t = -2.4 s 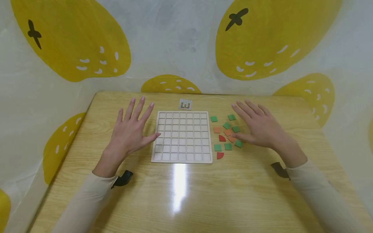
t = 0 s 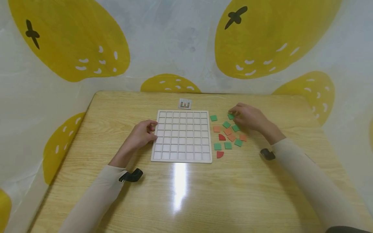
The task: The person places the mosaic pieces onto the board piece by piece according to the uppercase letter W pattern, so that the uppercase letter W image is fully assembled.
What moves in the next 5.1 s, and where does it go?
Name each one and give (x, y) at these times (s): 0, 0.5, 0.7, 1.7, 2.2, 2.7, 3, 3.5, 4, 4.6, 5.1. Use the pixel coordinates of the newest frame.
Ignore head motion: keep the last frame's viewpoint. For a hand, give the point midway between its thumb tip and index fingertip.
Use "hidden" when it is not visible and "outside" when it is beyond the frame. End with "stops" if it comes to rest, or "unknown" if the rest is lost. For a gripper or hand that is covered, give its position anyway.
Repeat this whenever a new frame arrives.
green square tile: (231, 116) (231, 116) (231, 116) (230, 116) (226, 114) (220, 114) (217, 114) (213, 115) (208, 117) (203, 121) (200, 124)
right hand: (237, 116) (235, 117) (235, 117) (235, 118) (231, 116) (225, 115) (221, 115) (217, 116) (212, 118) (207, 122) (203, 125)

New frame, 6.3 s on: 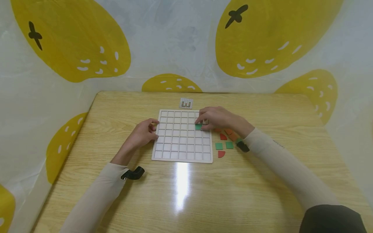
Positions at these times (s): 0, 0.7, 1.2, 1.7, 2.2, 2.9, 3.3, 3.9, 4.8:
orange square tile: (218, 129) (218, 129) (218, 129) (218, 129) (219, 129) (220, 129) (220, 128) (218, 126) (210, 127)
right hand: (203, 127) (214, 127) (219, 130) (221, 131) (224, 131) (225, 132) (225, 130) (223, 129) (213, 129)

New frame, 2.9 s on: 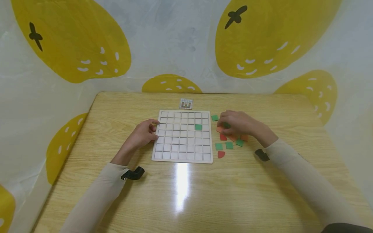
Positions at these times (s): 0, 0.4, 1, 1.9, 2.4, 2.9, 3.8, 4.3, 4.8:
orange square tile: (220, 129) (220, 128) (218, 126) (210, 127) (205, 129) (202, 131) (198, 134) stops
right hand: (225, 132) (225, 130) (223, 129) (213, 129) (209, 131) (206, 132) (203, 134) (205, 133) (213, 132)

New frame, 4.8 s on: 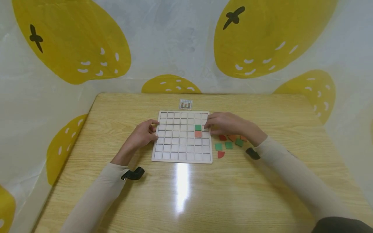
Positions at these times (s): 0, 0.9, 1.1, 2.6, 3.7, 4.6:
green square tile: (219, 147) (219, 147) (219, 147) (219, 146) (219, 144) (213, 138)
right hand: (212, 132) (222, 140) (222, 142) (224, 147) (223, 145) (218, 140)

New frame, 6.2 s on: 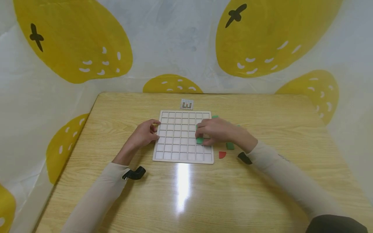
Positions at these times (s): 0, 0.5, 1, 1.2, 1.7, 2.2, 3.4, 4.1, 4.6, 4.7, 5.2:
red quarter-circle tile: (222, 155) (222, 155) (222, 155) (222, 155) (222, 155) (222, 155) (222, 154) (219, 151) (214, 146) (213, 145) (207, 146)
right hand: (205, 141) (205, 141) (211, 141) (214, 141) (221, 144) (225, 150) (227, 155) (224, 152) (219, 147) (218, 147) (212, 146)

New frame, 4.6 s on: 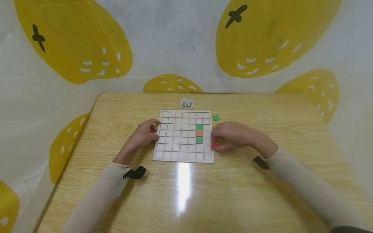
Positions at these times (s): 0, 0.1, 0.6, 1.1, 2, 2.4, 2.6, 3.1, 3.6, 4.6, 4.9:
red quarter-circle tile: (214, 146) (213, 145) (207, 146) (202, 147) stops
right hand: (220, 147) (218, 147) (212, 146) (207, 147) (203, 148) (206, 146) (209, 145) (219, 144) (229, 146) (236, 148) (236, 149)

